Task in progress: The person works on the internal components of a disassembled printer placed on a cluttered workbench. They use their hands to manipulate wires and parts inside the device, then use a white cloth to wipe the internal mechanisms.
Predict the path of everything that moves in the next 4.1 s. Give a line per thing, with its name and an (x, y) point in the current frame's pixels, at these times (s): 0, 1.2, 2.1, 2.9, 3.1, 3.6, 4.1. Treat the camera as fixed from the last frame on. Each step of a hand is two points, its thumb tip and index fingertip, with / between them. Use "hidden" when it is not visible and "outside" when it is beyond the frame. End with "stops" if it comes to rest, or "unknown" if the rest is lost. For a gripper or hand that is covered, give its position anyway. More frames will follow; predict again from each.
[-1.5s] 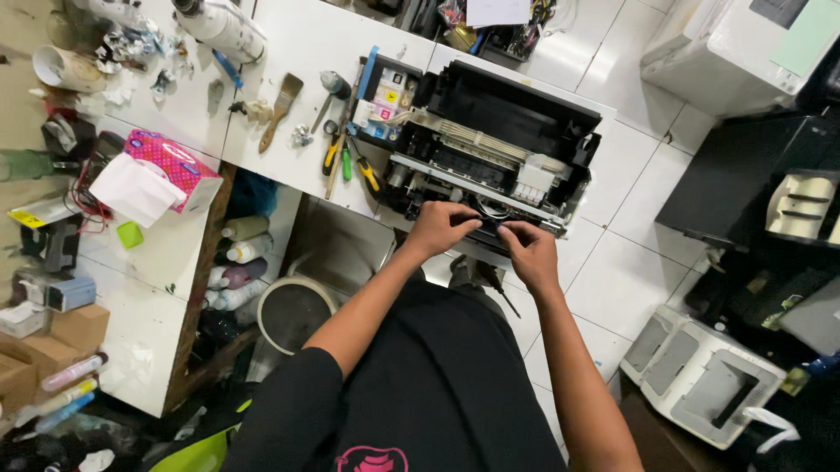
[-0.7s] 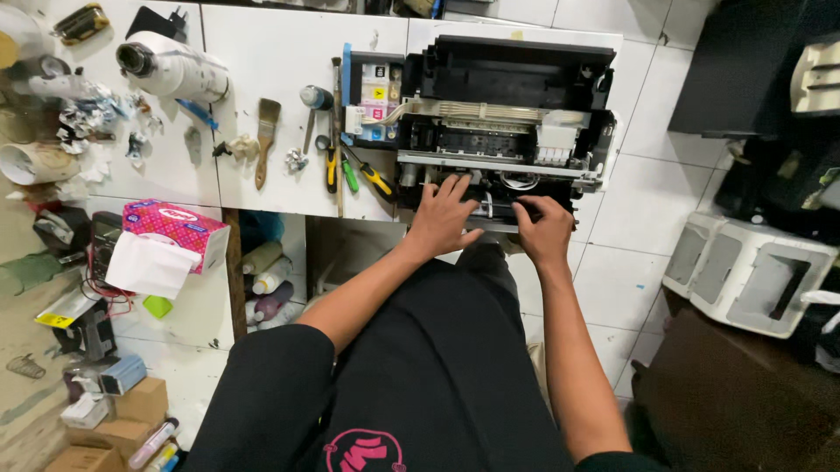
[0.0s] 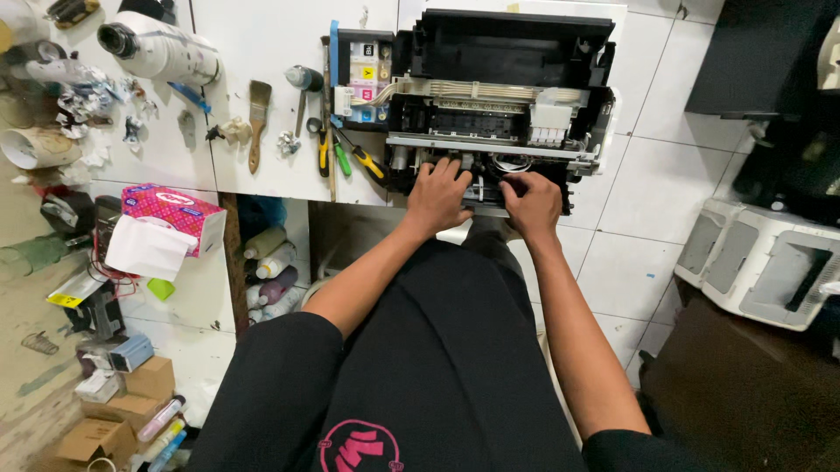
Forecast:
left hand: (471, 211)/(464, 181) (462, 209)/(467, 180) (467, 209)/(467, 182) (470, 213)/(465, 186) (469, 191)/(468, 173) (314, 143)/(315, 141) (246, 149)/(246, 151)
right hand: (502, 183)/(505, 176) (523, 170)/(515, 176) (519, 172)/(521, 168) (509, 175)/(512, 170) (486, 177)/(487, 174) (352, 180)/(352, 166) (265, 163)/(262, 152)

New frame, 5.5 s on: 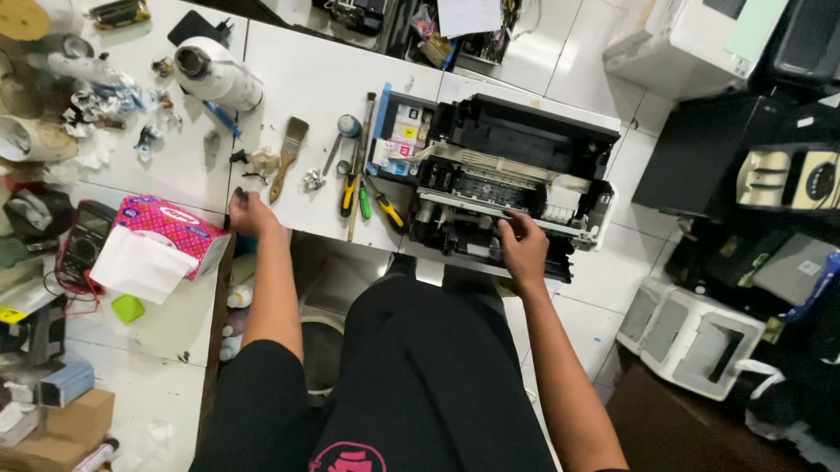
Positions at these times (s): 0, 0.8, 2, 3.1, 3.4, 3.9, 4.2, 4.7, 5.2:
small stained crumpled tissue wad: (312, 180) (312, 180) (312, 180) (315, 177) (356, 173) (359, 171) (301, 215) (211, 218) hidden
left hand: (256, 190)/(242, 184) (439, 198)/(442, 195) (318, 198)/(307, 187) (318, 177)/(317, 167) (350, 180)/(340, 164) (357, 179)/(349, 165) (308, 209)/(294, 198) (204, 227)/(200, 216) (136, 150)/(110, 141)
right hand: (501, 221)/(507, 210) (535, 224)/(540, 216) (394, 181)/(397, 174) (382, 181)/(381, 167) (353, 181)/(349, 165) (354, 177)/(357, 162) (348, 183)/(358, 171) (315, 139)/(316, 120) (164, 181)/(160, 170)

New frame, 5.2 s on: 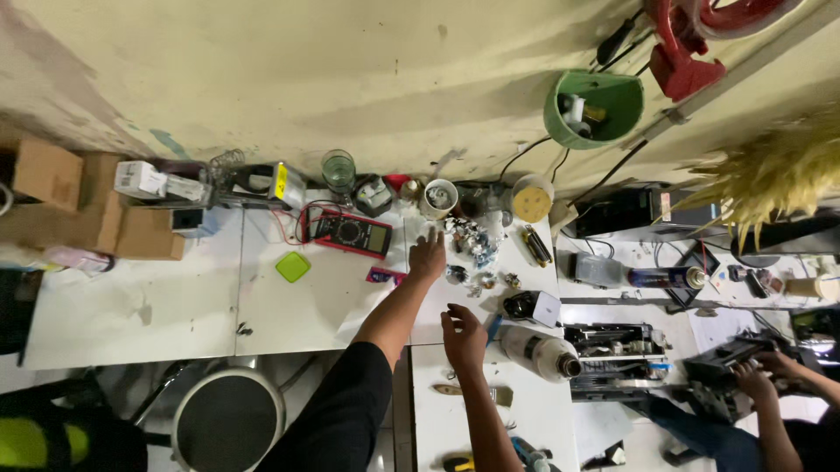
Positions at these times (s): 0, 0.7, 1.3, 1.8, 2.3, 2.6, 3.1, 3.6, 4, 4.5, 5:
small squeeze bottle with blue tip: (525, 438) (525, 438) (522, 436) outside outside outside outside outside outside outside outside
white wiping tissue: hidden (462, 310) (491, 394) outside outside outside outside outside stops
left hand: (439, 254)/(439, 233) (463, 323)/(466, 312) (486, 395)/(481, 391) outside outside outside outside outside stops
right hand: (446, 314)/(451, 304) (469, 322)/(471, 317) (513, 446)/(540, 433) outside outside outside outside outside outside outside outside

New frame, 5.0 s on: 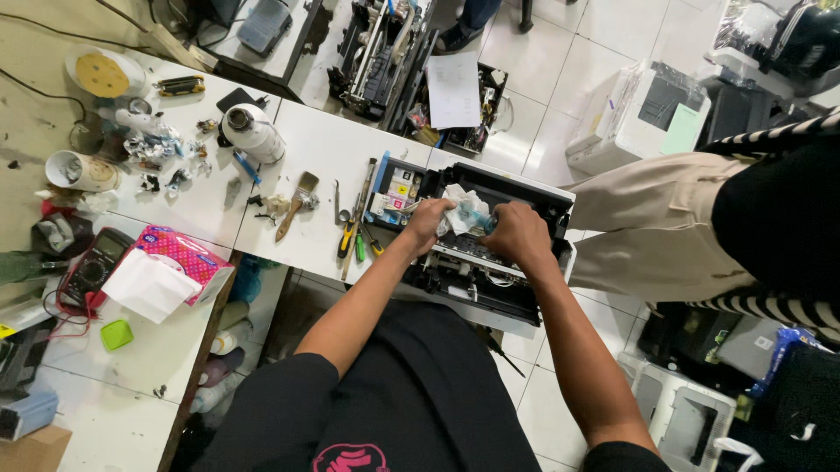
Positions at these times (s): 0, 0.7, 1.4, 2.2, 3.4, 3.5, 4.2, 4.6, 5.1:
small squeeze bottle with blue tip: (487, 222) (482, 206) (333, 190) (322, 221) stops
white wiping tissue: (463, 210) (436, 204) (308, 220) (361, 225) (433, 214) (428, 220) stops
left hand: (454, 204)/(460, 206) (425, 197)/(428, 197) (304, 217)/(305, 218) (359, 226)/(356, 224) (423, 253)/(422, 237) (422, 253)/(422, 238) (422, 240)/(426, 220) (425, 257)/(431, 241) (425, 249)/(427, 238)
right hand: (484, 243)/(496, 222) (457, 209)/(474, 208) (318, 195)/(324, 178) (357, 233)/(357, 223) (437, 228)/(437, 225) (429, 234)/(431, 232) (439, 231)/(433, 228) (455, 237)/(445, 227) (461, 239)/(453, 229)

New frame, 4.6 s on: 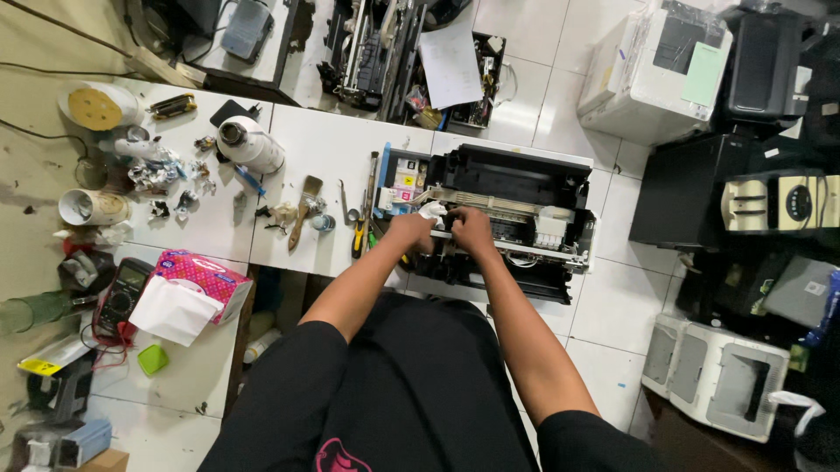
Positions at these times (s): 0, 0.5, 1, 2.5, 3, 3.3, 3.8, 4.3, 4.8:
left hand: (431, 244)/(436, 227) (430, 237)/(431, 224) (430, 237)/(430, 224) (435, 230)/(420, 199) (438, 228)/(421, 189) (434, 229)/(421, 191) stops
right hand: (459, 220)/(447, 211) (465, 221)/(456, 212) (469, 222)/(461, 212) (435, 224)/(437, 222) (447, 219)/(442, 211) (428, 211)/(434, 204) (439, 213)/(441, 209) (446, 209)/(446, 204) (441, 223)/(444, 218)

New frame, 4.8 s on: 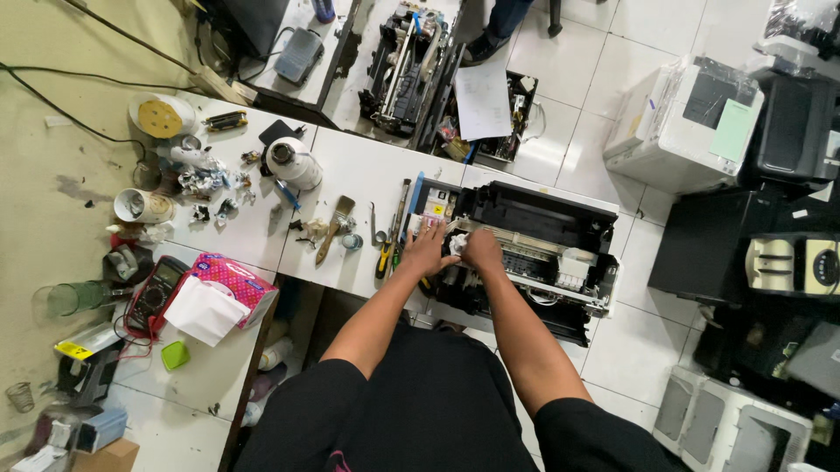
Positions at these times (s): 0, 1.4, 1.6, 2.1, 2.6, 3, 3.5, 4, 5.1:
white wiping tissue: (458, 244) (464, 244) (460, 243) (476, 246) (462, 242) stops
right hand: (464, 249)/(467, 245) (475, 241)/(474, 234) (461, 239)/(465, 236) (478, 237)/(484, 233) (463, 243)/(462, 241) (463, 244)/(461, 241) (464, 243)/(465, 241) (462, 252)/(461, 249) (463, 245)/(465, 243)

